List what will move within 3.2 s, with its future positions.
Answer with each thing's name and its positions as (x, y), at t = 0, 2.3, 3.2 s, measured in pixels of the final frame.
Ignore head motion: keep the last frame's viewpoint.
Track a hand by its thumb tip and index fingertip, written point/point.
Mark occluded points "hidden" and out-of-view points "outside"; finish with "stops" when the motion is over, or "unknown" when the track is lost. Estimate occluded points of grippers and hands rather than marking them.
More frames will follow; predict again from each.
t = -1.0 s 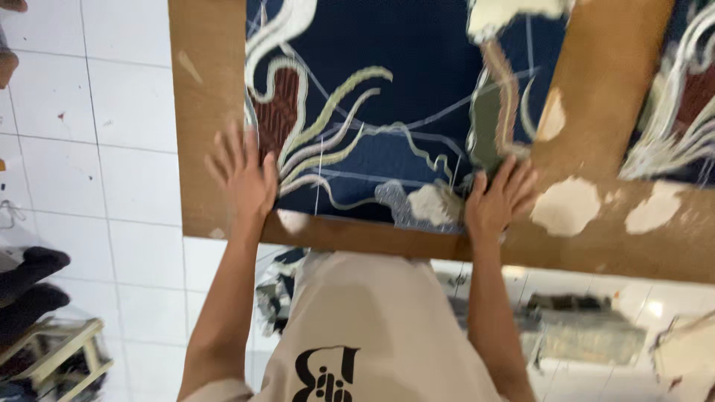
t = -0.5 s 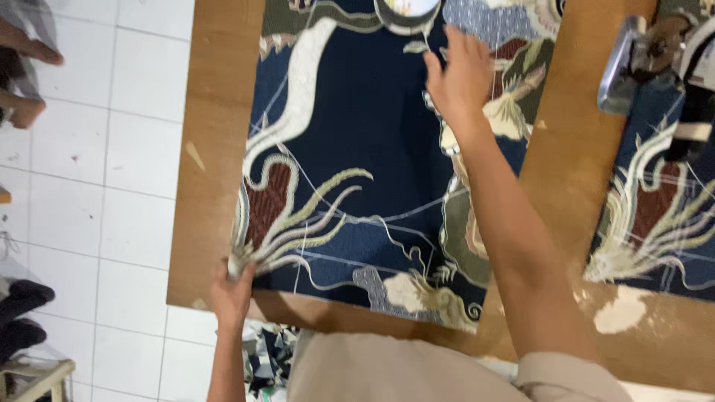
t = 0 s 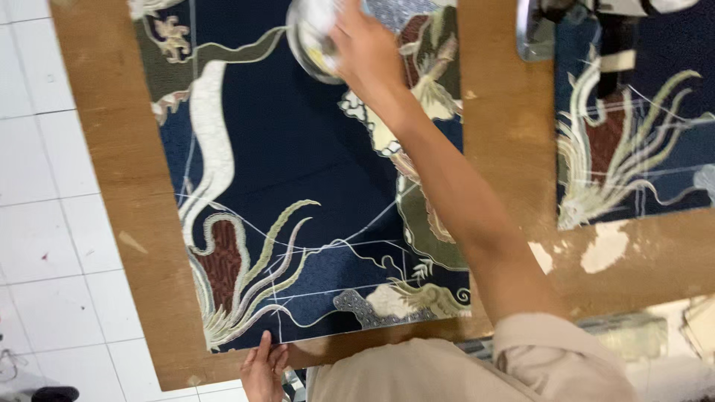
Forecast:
navy patterned batik fabric panel: (307, 156) (336, 132) (347, 174)
round stack of discs with colorful label: (321, 39) (612, 179) (612, 179)
left hand: (265, 334)/(268, 343) (259, 74)/(233, 43) (313, 167)/(303, 149)
right hand: (335, 33)/(342, 23) (413, 119)/(419, 90) (377, 160)/(382, 126)

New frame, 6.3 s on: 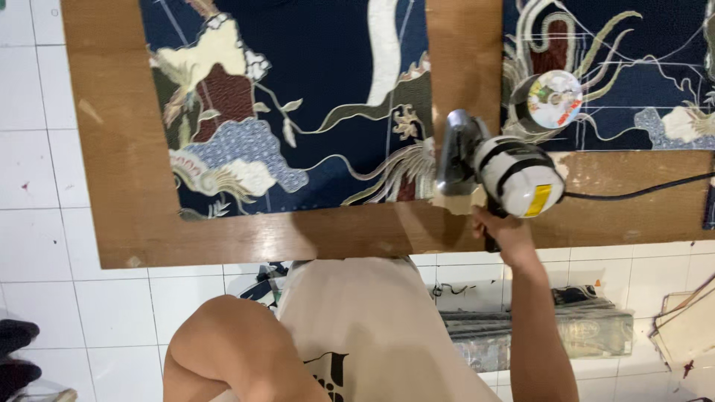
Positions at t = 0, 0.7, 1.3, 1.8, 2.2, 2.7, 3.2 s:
white electric fabric cutting machine: (505, 173) (481, 268) (444, 292) (418, 290) (418, 287) (417, 264) (418, 235)
left hand: outside (419, 179)/(440, 175) (413, 173)/(429, 175) (374, 186)/(375, 158) stops
right hand: (474, 210)/(477, 213) (447, 293)/(453, 285) (431, 324)/(434, 310) (399, 321)/(402, 310) (396, 313)/(399, 304) (390, 289)/(394, 284) (386, 261)/(391, 258)

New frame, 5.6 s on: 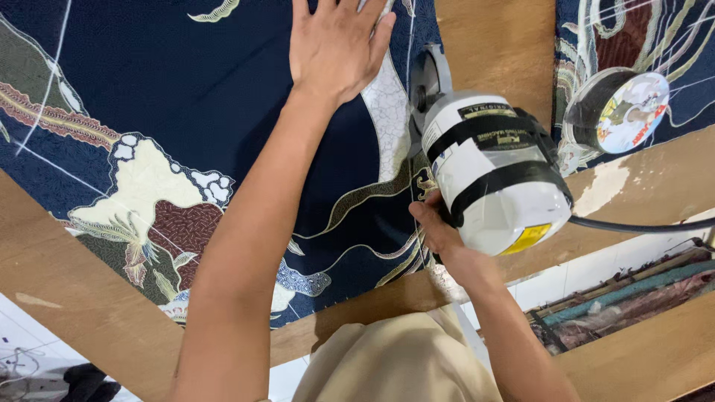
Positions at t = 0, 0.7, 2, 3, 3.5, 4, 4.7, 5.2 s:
navy patterned batik fabric panel: (229, 112) (229, 112) (229, 112) (229, 112) (260, 140) (280, 187) (304, 244) (311, 246)
white electric fabric cutting machine: (486, 165) (499, 102) outside (546, 117) (549, 233) (492, 316) (367, 345) (357, 349)
left hand: (389, 15)/outside (391, 9)/outside (432, 245)/(437, 230) (270, 340)/(254, 338) (202, 281)/(198, 277) (232, 301)/(233, 307) (241, 311)/(239, 321) (251, 311)/(250, 321)
right hand: (412, 208)/(425, 211) (414, 158)/(428, 158) outside (510, 172)/(526, 159) (501, 255)/(511, 255) (447, 327)/(453, 337) (361, 373)/(370, 379) (334, 374)/(342, 376)

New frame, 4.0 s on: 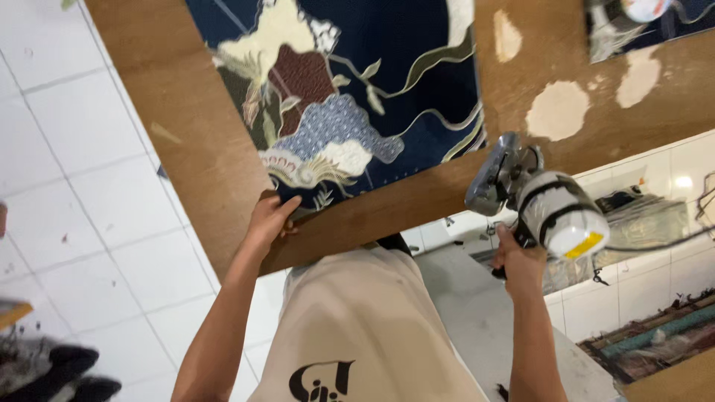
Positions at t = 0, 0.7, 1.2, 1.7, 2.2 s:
navy patterned batik fabric panel: (357, 73) (372, 126) (378, 131) (378, 124) (377, 106)
white electric fabric cutting machine: (544, 207) (417, 269) (409, 260) (406, 243) (399, 208)
left hand: (297, 200)/(296, 210) (307, 203)/(304, 214) (315, 208)/(311, 222) (317, 208)/(316, 219) (317, 208)/(318, 219)
right hand: (500, 229)/(506, 239) (412, 298)/(421, 304) (386, 287)/(395, 290) (380, 271)/(387, 272) (372, 242)/(379, 241)

